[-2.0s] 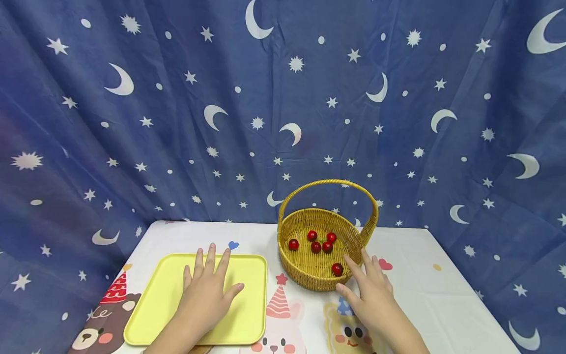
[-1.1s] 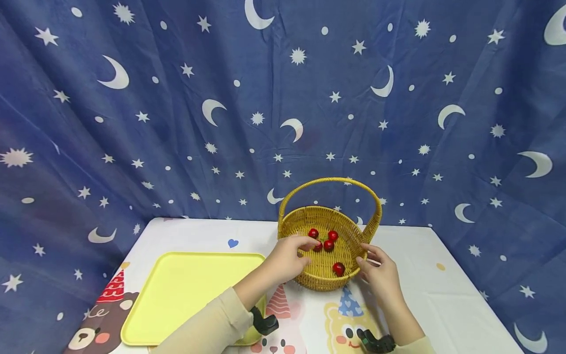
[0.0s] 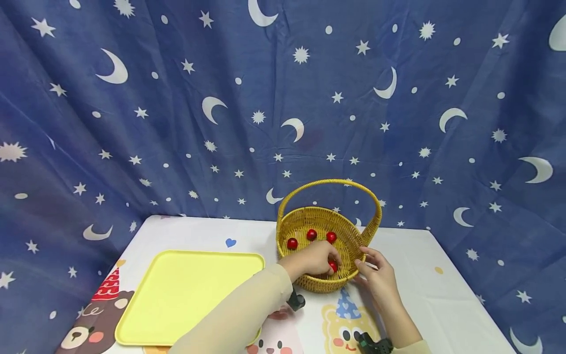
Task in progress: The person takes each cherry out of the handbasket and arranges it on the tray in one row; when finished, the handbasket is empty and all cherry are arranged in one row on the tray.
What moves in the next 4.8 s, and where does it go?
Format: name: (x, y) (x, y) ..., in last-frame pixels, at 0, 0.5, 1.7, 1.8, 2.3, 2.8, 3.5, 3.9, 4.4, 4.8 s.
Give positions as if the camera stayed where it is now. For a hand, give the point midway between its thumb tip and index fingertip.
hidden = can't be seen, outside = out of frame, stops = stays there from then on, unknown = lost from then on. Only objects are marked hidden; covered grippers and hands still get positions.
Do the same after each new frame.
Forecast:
red cherry: (333, 267) (305, 253) (254, 275) stops
red cherry: (316, 247) (316, 247) (316, 247) (316, 247) (316, 247) (316, 247) (319, 243) (301, 243) (240, 260) (232, 271)
left hand: (335, 270) (310, 254) (257, 268) (261, 262) (315, 250) (320, 247) (323, 247) (306, 246) (245, 263) (237, 277)

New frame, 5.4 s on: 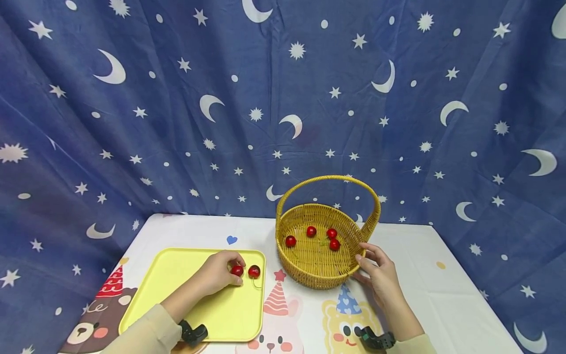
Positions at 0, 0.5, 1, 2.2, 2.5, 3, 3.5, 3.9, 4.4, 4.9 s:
red cherry: (290, 241) (290, 241) (290, 241) (307, 251) (311, 253) (318, 246) (307, 237) (251, 245) (220, 268) (221, 272)
left hand: (243, 276) (242, 274) (240, 263) (310, 244) (313, 254) (321, 248) (311, 237) (255, 246) (225, 268) (226, 272)

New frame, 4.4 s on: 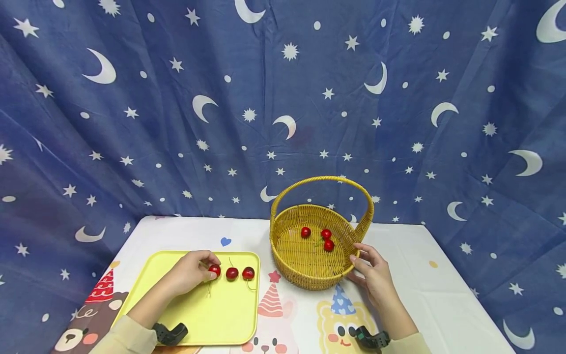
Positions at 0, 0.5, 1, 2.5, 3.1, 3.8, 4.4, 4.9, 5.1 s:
red cherry: (328, 245) (328, 245) (328, 245) (322, 248) (310, 251) (202, 264) (197, 272) stops
left hand: (219, 270) (220, 274) (218, 267) (324, 254) (314, 255) (207, 265) (201, 274) (200, 269) (211, 262)

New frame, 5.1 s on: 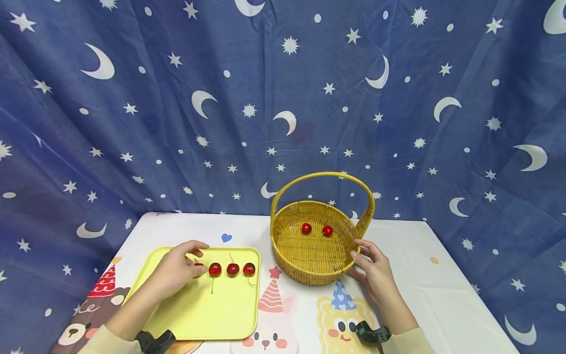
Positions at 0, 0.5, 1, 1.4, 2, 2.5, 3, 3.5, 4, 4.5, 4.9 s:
red cherry: (306, 228) (306, 228) (306, 228) (309, 239) (299, 238) (206, 254) (179, 268) stops
left hand: (212, 258) (304, 241) (307, 232) (312, 246) (304, 244) (212, 257) (185, 268) (184, 267) (184, 258) (251, 246) (312, 242)

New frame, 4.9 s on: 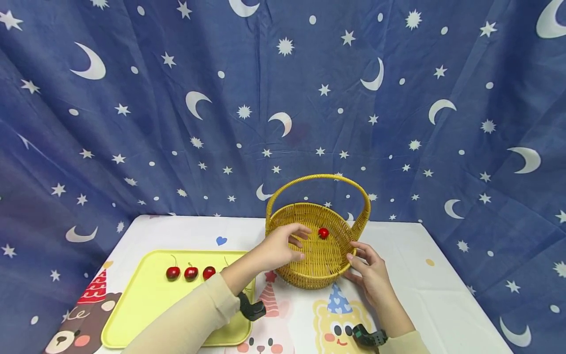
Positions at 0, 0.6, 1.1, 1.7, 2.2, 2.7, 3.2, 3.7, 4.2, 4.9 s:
red cherry: (324, 233) (324, 233) (321, 235) (322, 236) (323, 244) (322, 248) (318, 235) (246, 245) (156, 257) (156, 271)
left hand: (308, 245) (321, 244) (316, 246) (323, 243) (326, 247) (324, 248) (322, 237) (249, 244) (162, 256) (159, 269)

